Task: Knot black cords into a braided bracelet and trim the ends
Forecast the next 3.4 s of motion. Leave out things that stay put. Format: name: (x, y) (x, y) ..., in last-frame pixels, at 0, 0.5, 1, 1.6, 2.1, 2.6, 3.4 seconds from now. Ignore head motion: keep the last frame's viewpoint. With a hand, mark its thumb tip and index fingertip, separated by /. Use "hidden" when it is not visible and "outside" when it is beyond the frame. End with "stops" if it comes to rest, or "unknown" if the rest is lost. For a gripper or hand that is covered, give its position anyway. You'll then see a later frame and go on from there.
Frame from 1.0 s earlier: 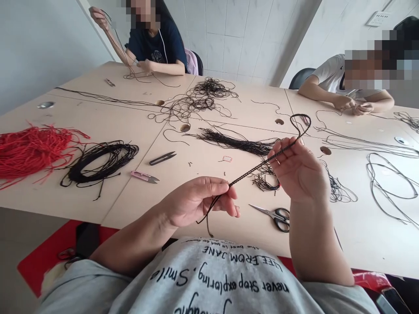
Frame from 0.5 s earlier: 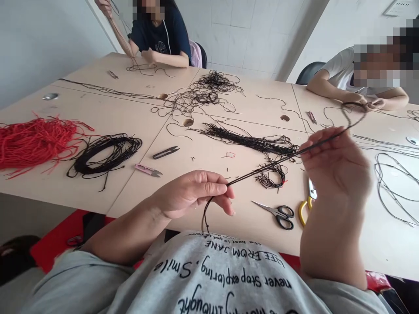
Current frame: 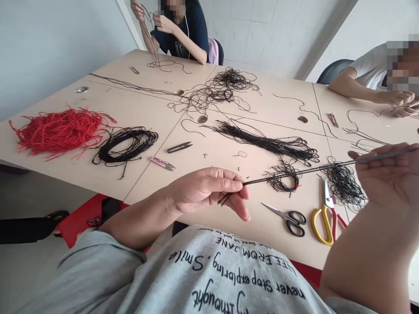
black knotted cord: (314, 169) (315, 182) (289, 175) (254, 200) (244, 192) (261, 182) (266, 191)
left hand: (251, 185)/(248, 201) (242, 194)/(244, 185) (274, 187)/(268, 171) (241, 157)/(241, 160) (228, 144)/(228, 149) (266, 175)/(269, 173) (257, 155)/(246, 163)
right hand: (392, 156)/(415, 151) (341, 155)/(337, 164) (291, 173)/(286, 180) (277, 249)/(263, 249) (272, 240)/(258, 233) (255, 183)/(252, 187) (288, 170)/(282, 170)

